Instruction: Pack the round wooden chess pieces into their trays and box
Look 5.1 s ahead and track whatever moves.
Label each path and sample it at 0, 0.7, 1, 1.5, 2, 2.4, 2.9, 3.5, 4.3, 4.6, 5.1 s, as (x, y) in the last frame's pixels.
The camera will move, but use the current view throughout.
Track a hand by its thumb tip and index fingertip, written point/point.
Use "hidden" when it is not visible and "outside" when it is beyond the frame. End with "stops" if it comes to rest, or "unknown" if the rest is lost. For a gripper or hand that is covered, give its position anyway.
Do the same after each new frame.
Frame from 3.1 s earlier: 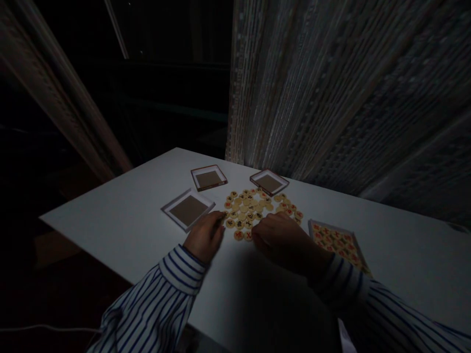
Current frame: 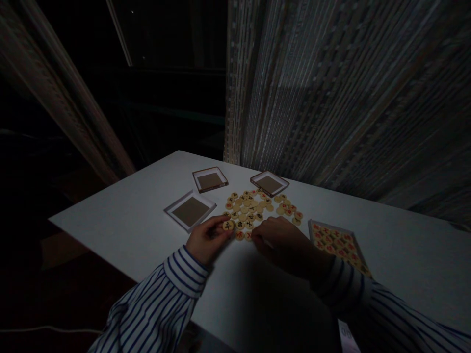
round wooden chess piece: (229, 226) (257, 235) (269, 239) (286, 234) (327, 211) (335, 216) (336, 211) (341, 213) (338, 218) (339, 219) hidden
left hand: (233, 232)/(231, 219) (260, 245)/(260, 228) (271, 248)/(269, 233) (289, 243)/(287, 228) (333, 219)/(327, 208) (337, 224)/(341, 220) (337, 221)/(339, 213) (343, 214)/(340, 211) (339, 216)/(336, 208) (337, 217)/(335, 209) (334, 214)/(328, 207)
right hand: (257, 238)/(257, 244) (280, 241)/(274, 244) (291, 239)/(286, 242) (317, 228)/(309, 229) (349, 222)/(338, 221) (363, 219)/(352, 221) (350, 220)/(344, 215) (348, 220)/(338, 211) (341, 226)/(334, 216) (341, 226)/(333, 215) (344, 239)/(336, 230)

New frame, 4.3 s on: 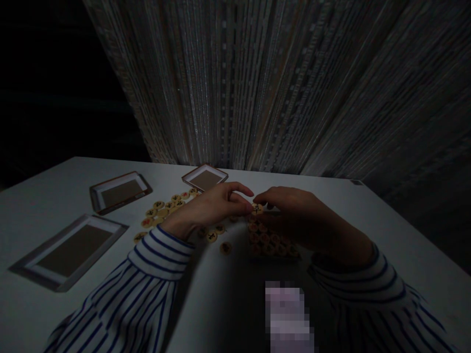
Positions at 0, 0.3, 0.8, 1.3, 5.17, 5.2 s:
left hand: (255, 208)/(255, 198) (254, 210)/(254, 199) (251, 206)/(249, 198) (248, 211)/(246, 204) (242, 217)/(242, 209) (242, 217)/(242, 209)
right hand: (259, 218)/(254, 207) (260, 217)/(253, 207) (266, 229)/(261, 220) (261, 247)/(259, 238) (258, 247)/(259, 246) (258, 247)/(259, 246)

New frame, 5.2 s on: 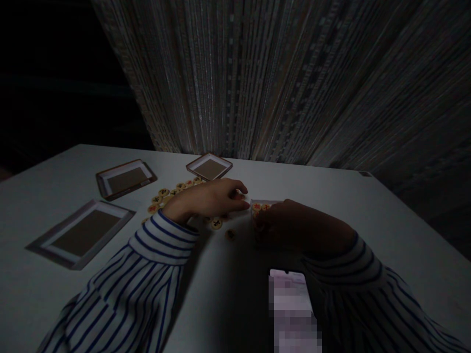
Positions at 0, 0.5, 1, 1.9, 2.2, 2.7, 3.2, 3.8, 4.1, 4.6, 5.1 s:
left hand: (248, 205)/(247, 197) (243, 203)/(242, 204) (241, 196)/(239, 202) (244, 188)/(238, 196) (234, 185)/(231, 191) (194, 196)/(192, 199) (157, 202)/(160, 201) (137, 221)/(148, 216) (141, 230)/(151, 221) (146, 240)/(154, 230) (148, 240)/(154, 232)
right hand: (264, 235)/(265, 233) (273, 213)/(273, 215) (274, 203)/(275, 205) (280, 198)/(279, 202) (278, 201)/(274, 202) (264, 208)/(263, 211) (254, 215)/(256, 219) (238, 223)/(234, 223) (214, 229)/(214, 231) (197, 230)/(198, 229) (195, 232)/(192, 232)

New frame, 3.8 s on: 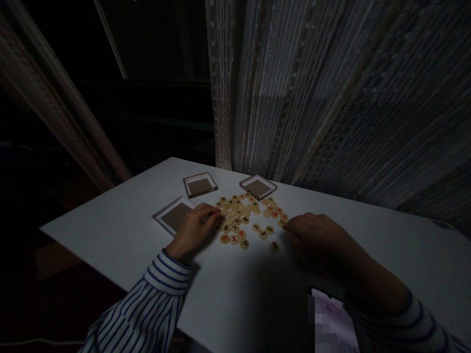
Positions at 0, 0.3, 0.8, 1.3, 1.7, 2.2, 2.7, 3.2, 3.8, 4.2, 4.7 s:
round wooden chess piece: hidden hidden hidden hidden hidden (218, 221) (224, 224) (230, 223) (257, 221) (281, 214) (285, 224)
left hand: (218, 215)/(221, 213) (217, 222)/(221, 218) (217, 230)/(220, 225) (218, 230)/(220, 226) (218, 229)/(222, 222) (220, 227)/(222, 217) (226, 230)/(229, 219) (232, 229)/(235, 218) (262, 228)/(260, 217) (287, 223)/(285, 211) (293, 229)/(288, 218)
right hand: (291, 234)/(286, 235) (272, 234)/(269, 236) (258, 231)/(256, 232) (256, 233)/(252, 233) (259, 233)/(255, 233) (266, 232)/(262, 232) (280, 230)/(273, 226) (299, 220)/(291, 214) (313, 219)/(303, 211) (317, 221)/(307, 211) (317, 220)/(308, 211)

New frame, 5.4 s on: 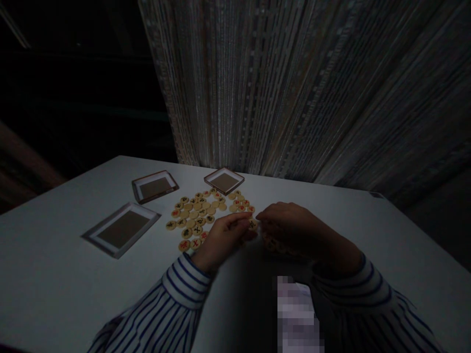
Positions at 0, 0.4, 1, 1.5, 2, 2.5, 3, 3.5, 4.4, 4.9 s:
round wooden chess piece: (252, 224) (255, 224) (259, 226) (268, 222) hidden hidden hidden hidden hidden hidden
right hand: (266, 225)/(257, 221) (261, 229)/(251, 222) (263, 231)/(260, 226) (271, 227)/(267, 223) (278, 230)/(275, 231) (279, 232)/(273, 230) (276, 233)/(272, 233) (276, 233)/(271, 233) (275, 235)/(270, 236) (274, 237)/(270, 235)

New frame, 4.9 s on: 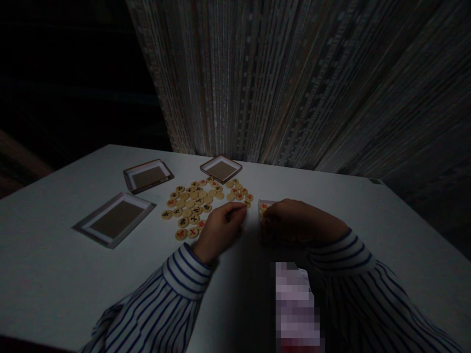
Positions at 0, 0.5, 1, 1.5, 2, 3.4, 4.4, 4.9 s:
left hand: (247, 211)/(248, 209) (247, 211)/(248, 210) (247, 212)/(248, 210) (243, 209)/(241, 211) (243, 212)/(248, 211) (175, 190)/(174, 183) (200, 222)/(204, 218) (202, 241)/(210, 223)
right hand: (273, 224)/(269, 223) (273, 224)/(264, 221) (275, 224)/(265, 218) (288, 197)/(286, 201) (274, 205)/(273, 212) (304, 233)/(299, 224) (282, 223)/(273, 222) (260, 209)/(250, 212)

